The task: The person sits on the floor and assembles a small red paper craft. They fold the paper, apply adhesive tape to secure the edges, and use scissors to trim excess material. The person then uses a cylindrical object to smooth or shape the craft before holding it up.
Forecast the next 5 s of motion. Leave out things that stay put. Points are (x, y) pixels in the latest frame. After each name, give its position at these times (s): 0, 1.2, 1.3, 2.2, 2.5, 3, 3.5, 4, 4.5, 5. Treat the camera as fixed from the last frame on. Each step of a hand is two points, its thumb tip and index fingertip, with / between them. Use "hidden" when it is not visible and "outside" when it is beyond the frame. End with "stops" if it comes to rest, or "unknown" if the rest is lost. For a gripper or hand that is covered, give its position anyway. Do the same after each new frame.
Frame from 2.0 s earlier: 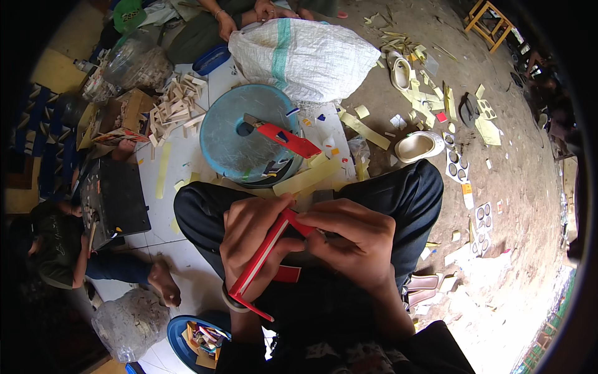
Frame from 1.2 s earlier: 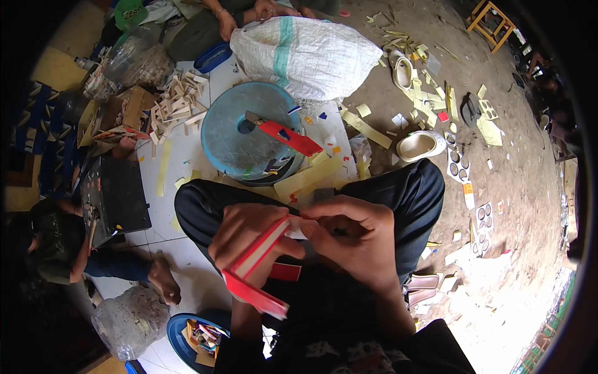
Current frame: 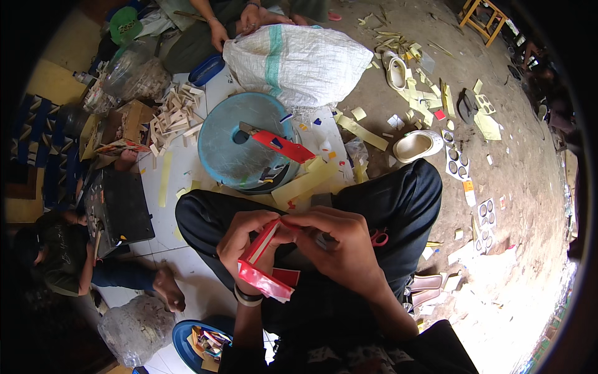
red U-shaped craft frame with white lettering: (260, 245) (275, 254) (267, 246) (250, 180) (250, 159) (252, 145) (259, 152) (257, 151) (252, 148) (251, 147)
red utility knife: (279, 144) (279, 144) (279, 144) (279, 144) (279, 144) (279, 144) (272, 144) (278, 155) (264, 158) (264, 155)
left hand: (287, 232)/(270, 217) (290, 232)/(278, 214) (288, 230)/(277, 211) (256, 194)/(255, 187) (251, 179)/(251, 171) (243, 170)/(241, 161) (234, 151)/(236, 147) (236, 163)/(223, 155) (237, 157)/(230, 149) (238, 157)/(233, 151)
right hand: (299, 236)/(288, 219) (305, 244)/(297, 215) (303, 243)/(299, 215) (262, 210)/(272, 188) (256, 198)/(267, 182) (252, 186)/(262, 171) (293, 157)/(288, 137) (308, 168)/(286, 144) (308, 169)/(268, 150) (306, 167)/(267, 149)

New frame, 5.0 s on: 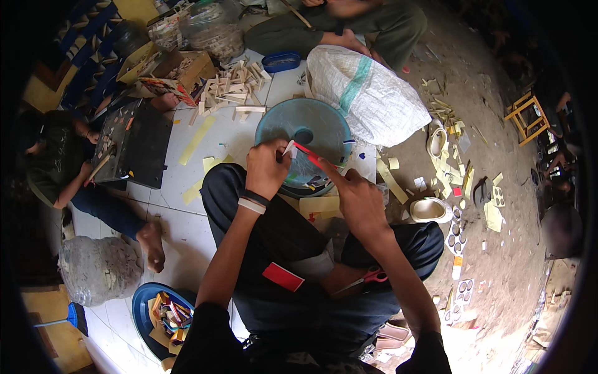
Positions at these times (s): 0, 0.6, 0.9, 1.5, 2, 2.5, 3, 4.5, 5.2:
red U-shaped craft frame with white lettering: (305, 151) (304, 149) (305, 149) (306, 151) (309, 154) (283, 149) (303, 167) (381, 184) (376, 190)
red utility knife: (320, 164) (318, 161) (318, 161) (319, 164) (350, 143) (322, 144) (331, 154) stops
left hand: (288, 154)/(286, 147) (291, 153)/(287, 149) (290, 153)/(288, 148) (292, 152)/(288, 149) (286, 153)/(284, 155) (289, 177)/(299, 172) (305, 197)/(317, 191) (356, 192)/(349, 175) (353, 192)/(341, 165)
right hand: (348, 190)/(323, 160) (349, 188)/(323, 158) (348, 188)/(323, 159) (351, 191)/(324, 158) (361, 163)/(352, 130) (327, 154)/(326, 133) (333, 201)/(319, 184) (360, 205)/(353, 188) (347, 207)/(358, 190)

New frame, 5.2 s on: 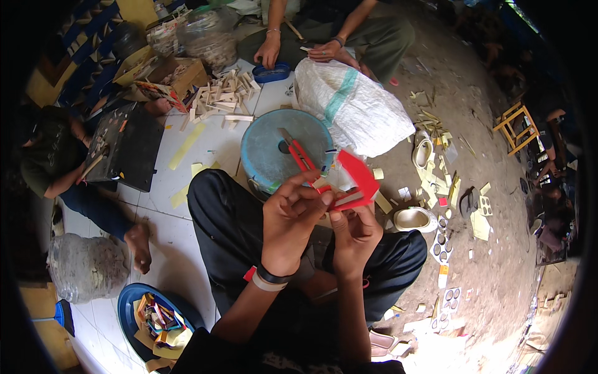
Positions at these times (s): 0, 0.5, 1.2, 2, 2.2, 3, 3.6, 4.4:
red U-shaped craft frame with white lettering: (353, 196) (353, 188) (342, 202) (355, 206) (354, 209) (342, 230) (339, 227) (336, 259)
left hand: (329, 197)/(320, 172) (319, 197)/(322, 186) (319, 202)/(319, 194) (311, 188)/(303, 179) (327, 213)/(323, 209) (329, 223)/(328, 222) (329, 219)/(333, 215) (325, 221)/(326, 213)
right hand: (325, 212)/(336, 196) (329, 212)/(340, 193) (329, 219)/(339, 204) (328, 222)/(335, 210) (326, 220)/(335, 210) (331, 229)/(340, 214) (329, 230)/(342, 215) (332, 238)/(322, 224)

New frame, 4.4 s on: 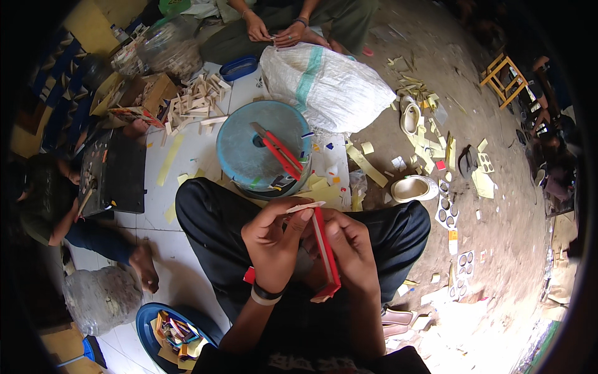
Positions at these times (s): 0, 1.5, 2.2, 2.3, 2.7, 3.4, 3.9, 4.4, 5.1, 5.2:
red U-shaped craft frame with white lettering: (325, 249) (270, 246) (267, 257) (268, 257) (271, 258) (271, 251) (278, 244) (299, 250) (284, 273) (283, 271)
red utility knife: (278, 152) (280, 159) (324, 220) (325, 221) (329, 223) (280, 154) (279, 160) stops
left hand: (306, 212)/(306, 203) (250, 212)/(249, 205) (248, 215)/(238, 203) (249, 216)/(239, 203) (251, 218)/(243, 206) (248, 213)/(239, 203) (238, 213)/(227, 217) (254, 245)/(234, 221) (210, 300)/(204, 204) (214, 289)/(213, 198)
right hand: (318, 227)/(306, 214) (288, 169)/(286, 154) (351, 235)/(303, 219) (351, 236)/(302, 220) (354, 237)/(299, 222) (299, 165)/(280, 145) (275, 253)/(275, 212) (271, 264)/(285, 235) (258, 291)/(260, 263) (261, 288)/(264, 260)

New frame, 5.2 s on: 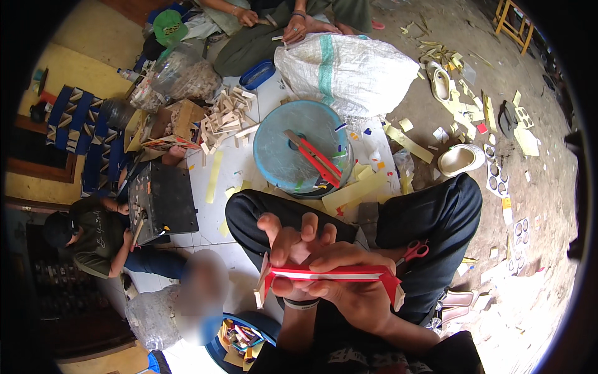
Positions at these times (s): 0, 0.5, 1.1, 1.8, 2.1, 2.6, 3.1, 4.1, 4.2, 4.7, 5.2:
red U-shaped craft frame with white lettering: (329, 275) (334, 273) (347, 270) (351, 288) (362, 289) (376, 291) (377, 295) (366, 258) (364, 245) (368, 229) (370, 221)
left hand: (264, 299)/(253, 214) (264, 280)/(281, 214) (288, 278)/(277, 222) (323, 254)/(308, 234) (333, 263)/(320, 241) (337, 302)/(328, 274) (325, 329)/(319, 282) (321, 319)/(333, 292) (333, 295)/(337, 275) (339, 239)/(339, 231) (326, 217)/(339, 215)
right hand: (308, 294)/(309, 267) (314, 293)/(319, 261) (322, 274)/(333, 262) (332, 283)/(335, 274) (342, 295)/(345, 279) (344, 296)/(360, 284) (346, 301)/(359, 291) (353, 265)/(348, 256) (357, 249)/(347, 244) (366, 225)/(353, 225) (384, 212)/(365, 215)

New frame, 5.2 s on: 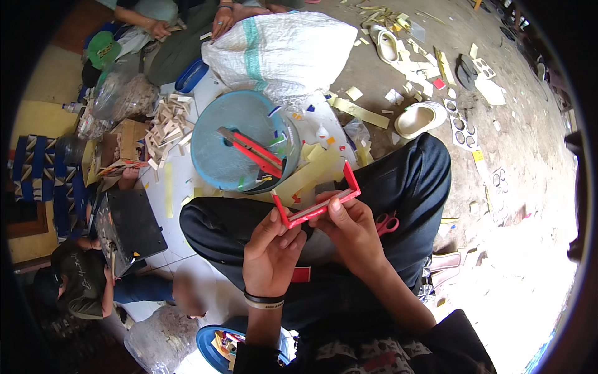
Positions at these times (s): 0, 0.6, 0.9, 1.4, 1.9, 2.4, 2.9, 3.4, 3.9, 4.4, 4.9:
red U-shaped craft frame with white lettering: (320, 209) (339, 194) (338, 200) (341, 202) (318, 212) (324, 223) (329, 221) (328, 221) (328, 223) (285, 230) (279, 229)
left hand: (271, 214)/(284, 209) (287, 215)/(298, 216) (301, 224)/(290, 205) (302, 227)/(302, 213) (279, 231)/(277, 219) (285, 239)/(280, 228) (290, 241)/(284, 231) (293, 243)/(287, 230) (304, 242)/(303, 235) (283, 240)/(286, 235) (276, 236)/(283, 240)
right hand: (334, 196)/(315, 202) (340, 186)/(335, 197) (334, 192)/(332, 201) (330, 189)/(327, 206) (351, 213)/(346, 185) (353, 224)/(349, 202) (359, 220)/(360, 199) (360, 212)/(357, 196) (354, 206)/(348, 200) (293, 227)/(284, 210) (299, 234)/(291, 210)

